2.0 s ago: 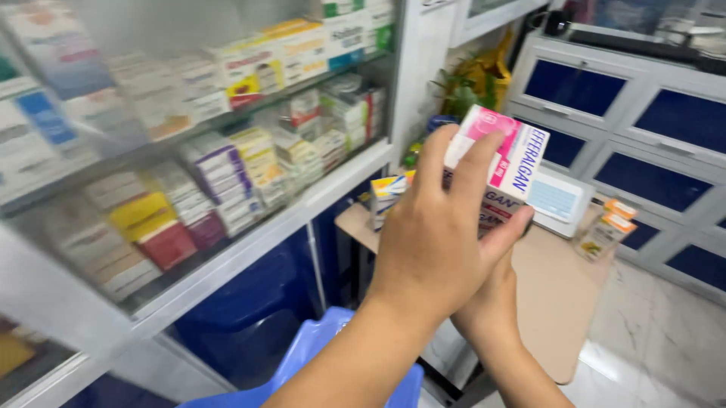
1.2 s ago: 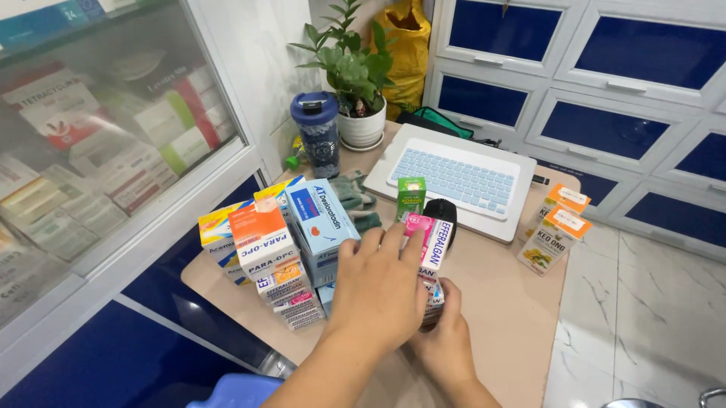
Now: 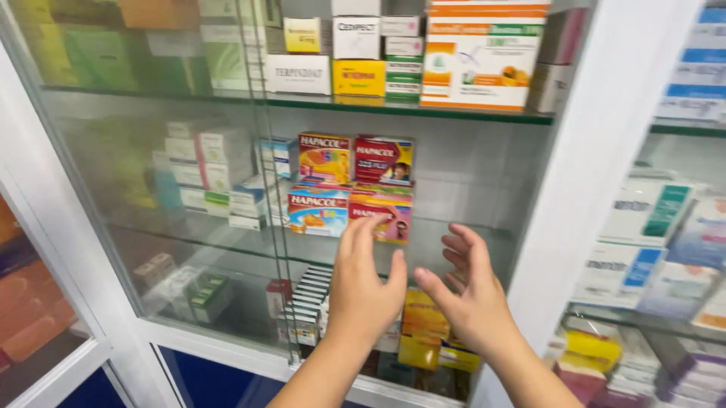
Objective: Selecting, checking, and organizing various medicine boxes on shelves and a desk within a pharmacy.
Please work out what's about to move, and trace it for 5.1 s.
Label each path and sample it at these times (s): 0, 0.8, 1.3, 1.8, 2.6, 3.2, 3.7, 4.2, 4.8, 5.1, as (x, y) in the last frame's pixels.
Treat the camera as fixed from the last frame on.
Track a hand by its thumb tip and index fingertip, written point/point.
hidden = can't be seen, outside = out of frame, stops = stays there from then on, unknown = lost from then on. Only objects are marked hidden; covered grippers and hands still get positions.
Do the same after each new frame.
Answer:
stack of red and pink Hapacol Flu boxes: (381, 190) (363, 200) (362, 203) (404, 218) outside hidden hidden hidden hidden hidden
stack of orange and blue Hapacol boxes: (321, 185) (321, 185) (321, 185) (321, 185) (321, 185) (321, 185) (321, 185) (321, 185) (321, 185) (304, 208)
left hand: (409, 259)/(393, 223) (363, 238)/(332, 208) (380, 245)/(341, 202) (395, 267)/(366, 219) outside unknown
right hand: (424, 275)/(458, 230) (423, 175)/(410, 195) (395, 187)/(391, 192) (451, 216)/(443, 214) outside unknown

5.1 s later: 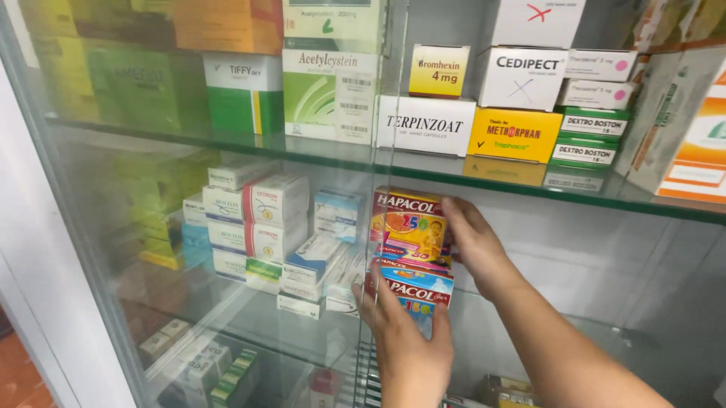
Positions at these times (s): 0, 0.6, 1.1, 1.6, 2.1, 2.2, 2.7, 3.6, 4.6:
stack of orange and blue Hapacol boxes: (411, 255) (417, 266) (505, 293) outside hidden hidden hidden hidden hidden
left hand: (442, 308)/(368, 266) (455, 324)/(379, 266) (528, 397)/(445, 299) outside outside unknown
right hand: (446, 204)/(447, 203) (433, 242)/(444, 224) (532, 282)/(536, 263) outside unknown

